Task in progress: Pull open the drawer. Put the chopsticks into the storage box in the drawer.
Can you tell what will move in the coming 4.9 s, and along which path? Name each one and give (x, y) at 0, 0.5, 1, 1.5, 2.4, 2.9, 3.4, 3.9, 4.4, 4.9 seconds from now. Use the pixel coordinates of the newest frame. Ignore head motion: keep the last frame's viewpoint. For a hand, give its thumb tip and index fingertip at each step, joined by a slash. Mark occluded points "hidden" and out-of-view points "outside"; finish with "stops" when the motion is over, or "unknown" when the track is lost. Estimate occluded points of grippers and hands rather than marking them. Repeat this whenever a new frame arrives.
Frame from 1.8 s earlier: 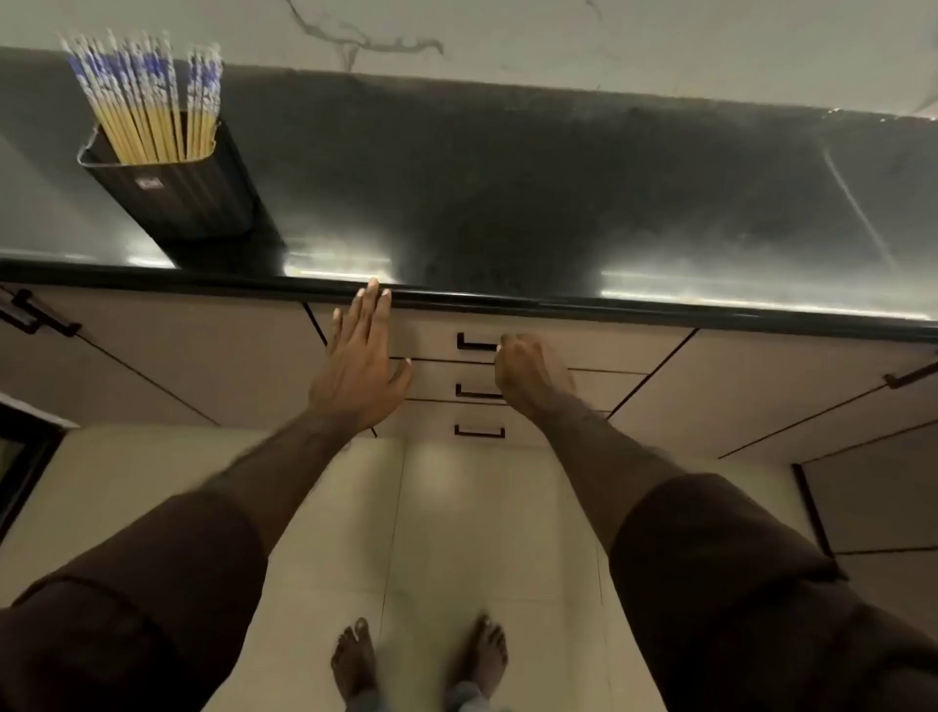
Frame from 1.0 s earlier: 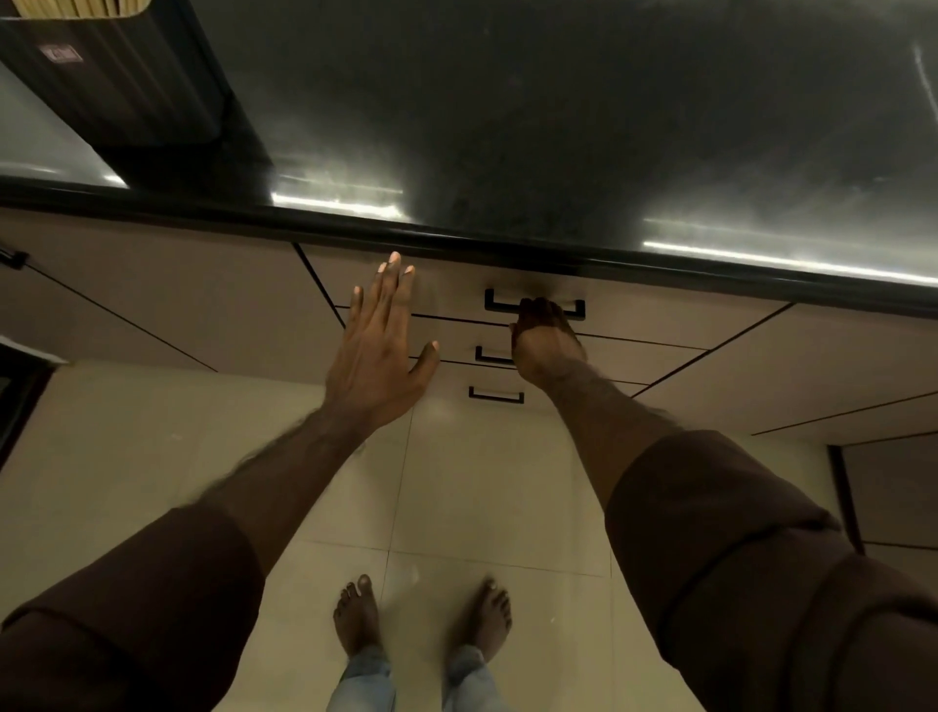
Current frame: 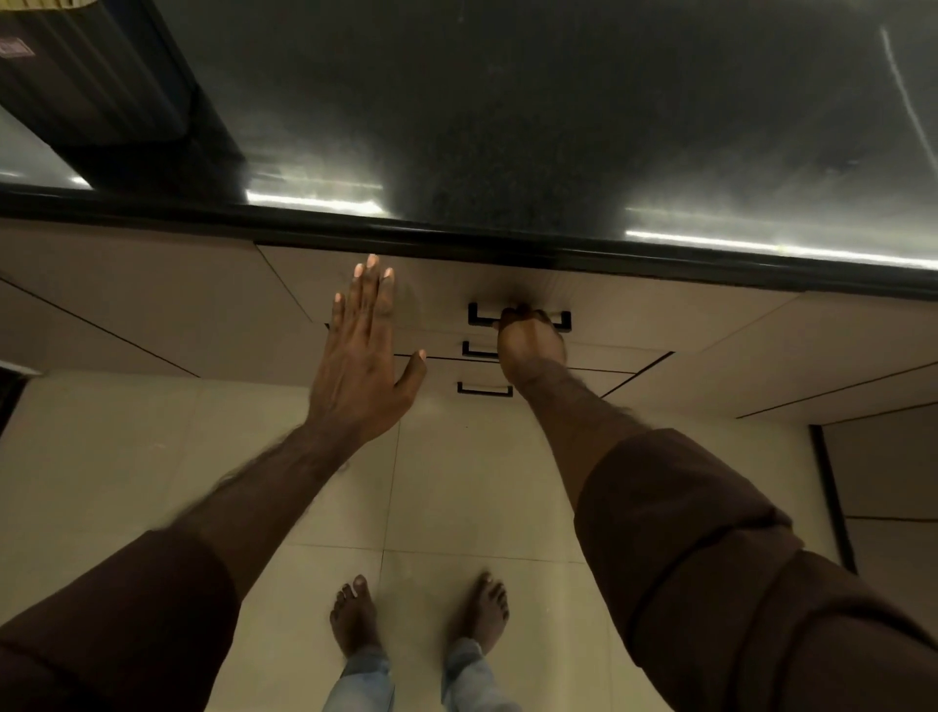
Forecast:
brown drawer with black handle: (520, 311) (521, 320) (513, 354) (514, 396) (508, 419) (539, 380) stops
left hand: (420, 350)/(381, 270) (404, 374)/(379, 291) (404, 471)/(391, 385) (404, 637)/(384, 540) outside/(413, 658) outside unknown
right hand: (507, 321)/(513, 316) (504, 401)/(506, 397) (509, 486)/(503, 476) (495, 603)/(497, 583) (485, 693)/(494, 676) outside unknown

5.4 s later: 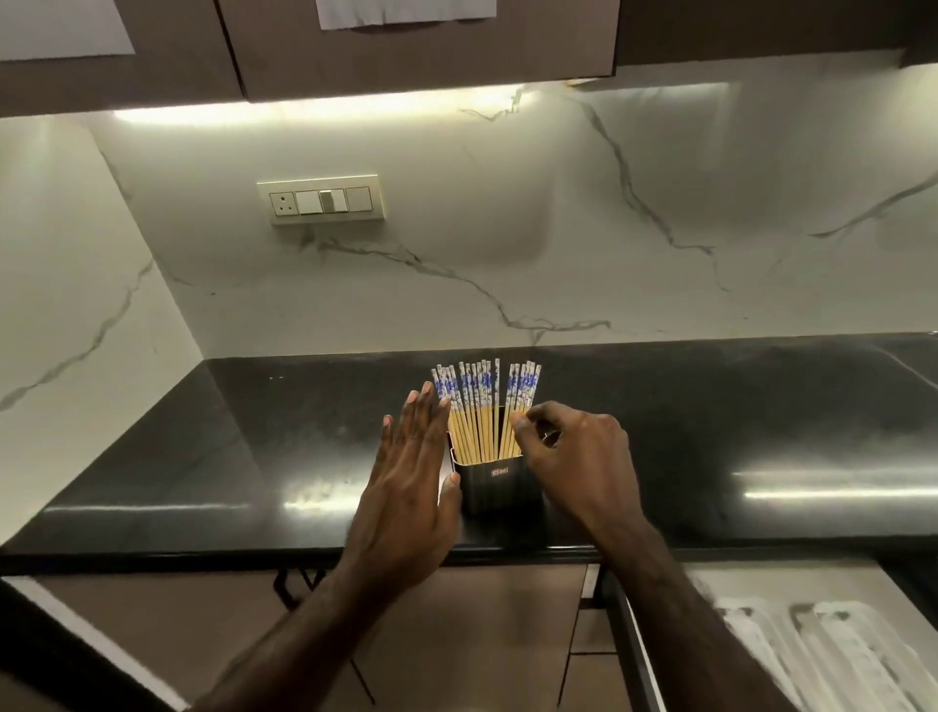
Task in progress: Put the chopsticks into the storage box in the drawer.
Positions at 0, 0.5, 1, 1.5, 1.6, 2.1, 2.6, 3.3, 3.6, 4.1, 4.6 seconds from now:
bunch of blue-patterned wooden chopsticks: hidden hidden hidden hidden hidden (454, 413) (454, 406) (446, 354) (440, 347) (486, 385) (655, 505)
left hand: (454, 476)/(442, 396) (454, 406)/(444, 352) (447, 385)/(433, 346) (447, 385)/(443, 360) (447, 387)/(443, 362) (449, 384)/(446, 367) (448, 371)/(450, 352) (436, 307)/(444, 290) (433, 306)/(444, 301) (480, 321)/(493, 316) (653, 423)/(660, 421)
right hand: (513, 417)/(521, 410) (494, 387)/(503, 383) (464, 387)/(475, 384) (467, 386)/(474, 382) (465, 387)/(473, 385) (451, 406)/(455, 395) (448, 404)/(452, 399) (450, 377)/(445, 376) (444, 374)/(440, 385) (499, 442)/(481, 440) (668, 602)/(652, 606)

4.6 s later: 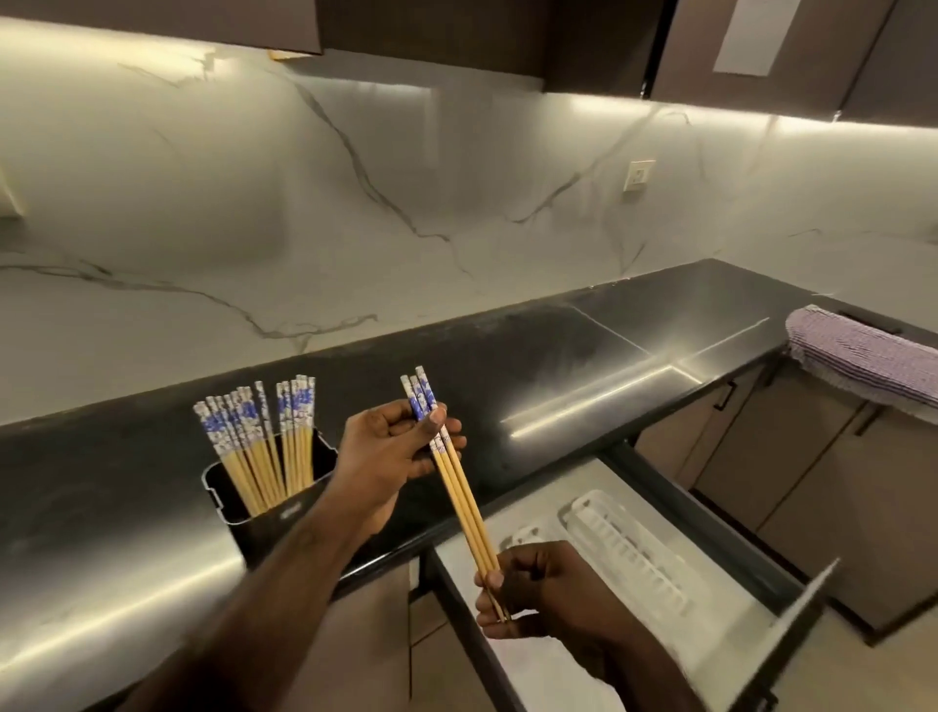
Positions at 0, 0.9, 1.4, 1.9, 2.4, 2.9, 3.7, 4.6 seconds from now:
bunch of blue-patterned wooden chopsticks: (457, 489) (570, 553) (576, 580) (561, 601) (560, 620) (556, 632) (560, 631) (561, 608)
left hand: (439, 414)/(444, 408) (554, 492)/(558, 491) (571, 533)/(574, 536) (568, 545)/(569, 552) (582, 567)/(565, 571) (589, 577)/(578, 581) (586, 575)/(563, 581) (517, 474)/(526, 468)
right hand: (486, 572)/(475, 583) (640, 635)/(632, 629) (644, 621)/(635, 614) (621, 627)/(611, 621) (616, 634)/(601, 633) (597, 648)/(592, 641) (601, 647)/(596, 641) (545, 497)/(548, 482)

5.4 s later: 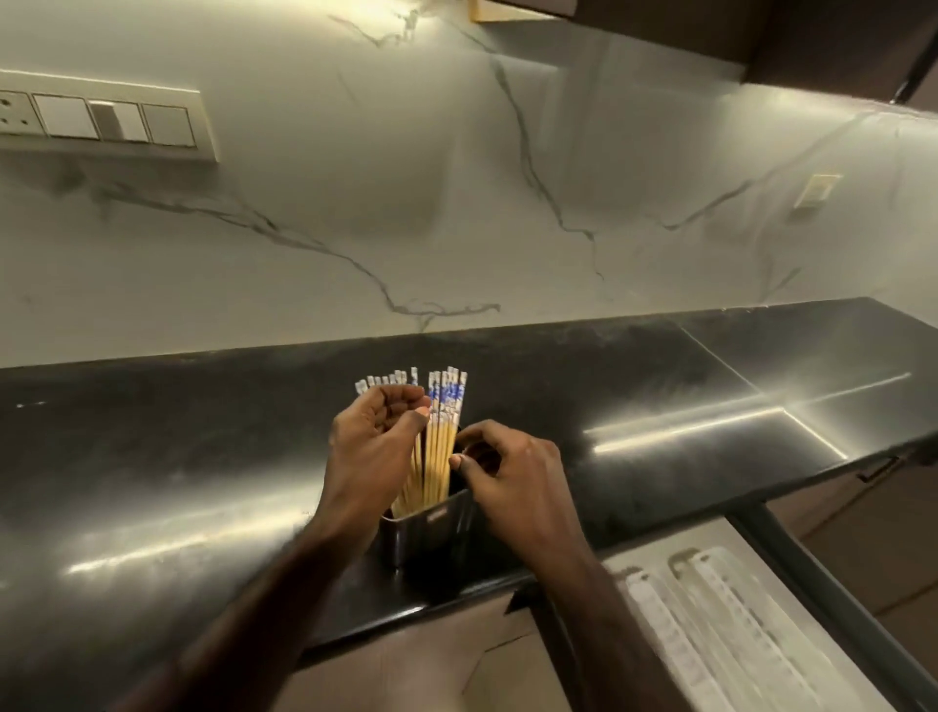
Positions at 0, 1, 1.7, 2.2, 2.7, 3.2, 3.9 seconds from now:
bunch of blue-patterned wooden chopsticks: hidden (381, 442) (388, 389) (471, 346) (752, 552) outside (756, 637)
left hand: (421, 408)/(425, 394) (386, 403)/(375, 370) (398, 337)/(403, 297) (477, 275)/(476, 221) (738, 444)/(722, 390) (867, 582)/(855, 542) (726, 590)/(694, 550)
right hand: (450, 458)/(449, 435) (382, 437)/(382, 420) (392, 411)/(391, 403) (478, 444)/(468, 432) (778, 700)/(759, 680) outside outside

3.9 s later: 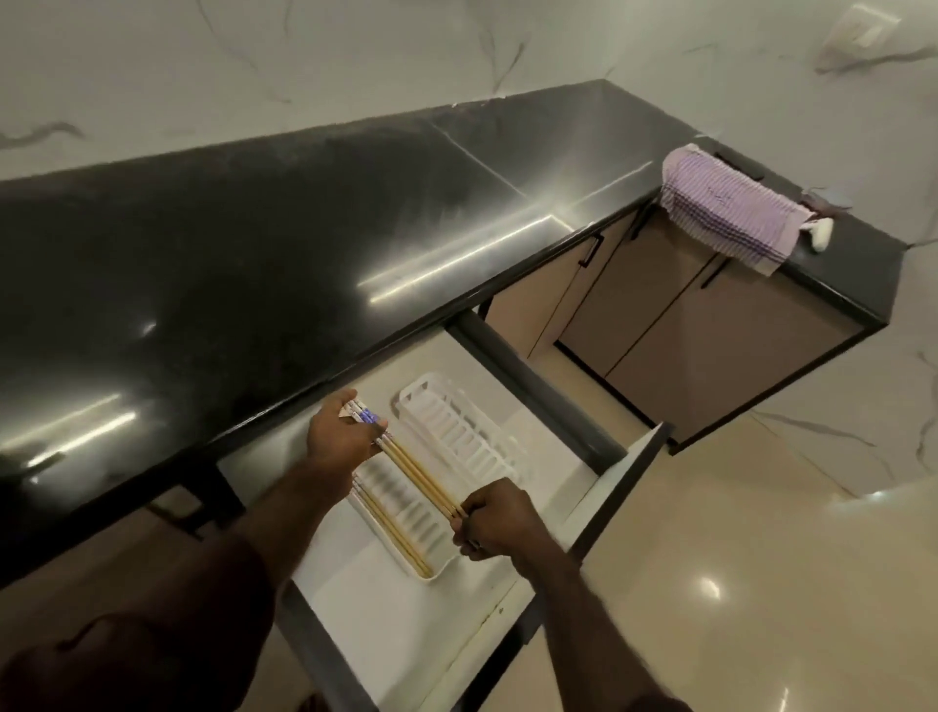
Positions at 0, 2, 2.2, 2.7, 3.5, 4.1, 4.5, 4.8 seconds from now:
bunch of blue-patterned wooden chopsticks: (409, 465) (388, 508) (389, 509) (395, 516) stops
left hand: (385, 429)/(361, 396) (430, 484)/(412, 490) (429, 474)/(416, 488) (412, 455)/(397, 449) (289, 483)/(300, 449) outside outside outside
right hand: (471, 528)/(457, 531) (415, 536)/(424, 527) (419, 542)/(425, 525) (422, 517)/(425, 494) (362, 504)/(374, 463) outside outside outside

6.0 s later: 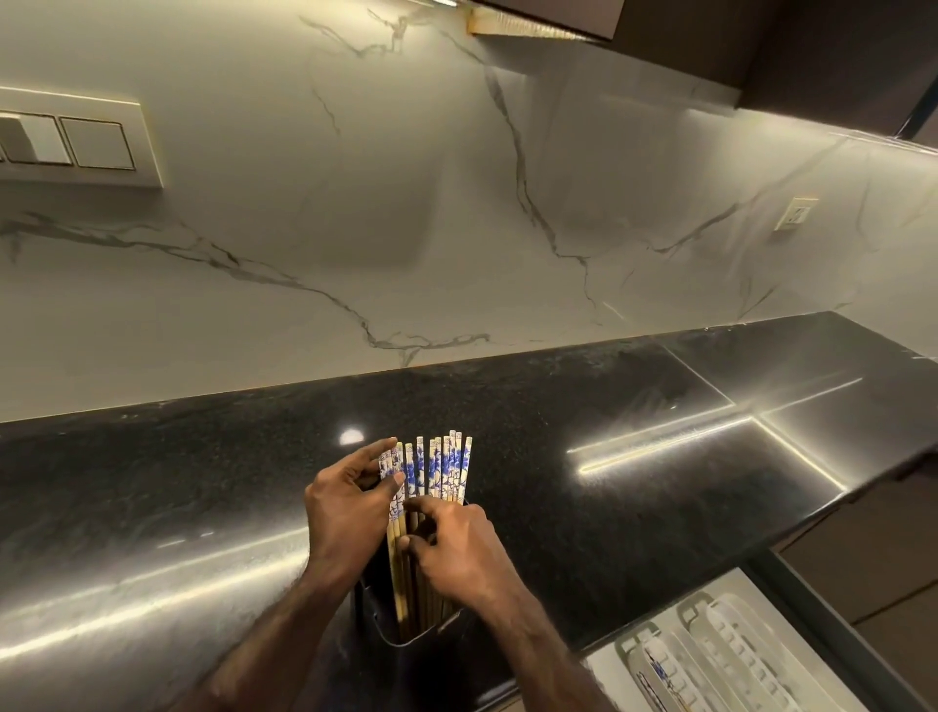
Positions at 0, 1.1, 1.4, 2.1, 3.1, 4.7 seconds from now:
bunch of blue-patterned wooden chopsticks: (399, 531) (558, 528) (772, 696) outside outside outside
left hand: (403, 476)/(396, 436) (602, 448)/(609, 370) (853, 604)/(880, 495) outside outside outside/(722, 702)
right hand: (401, 532)/(402, 489) (546, 523)/(537, 526) (732, 666)/(709, 665) outside outside outside

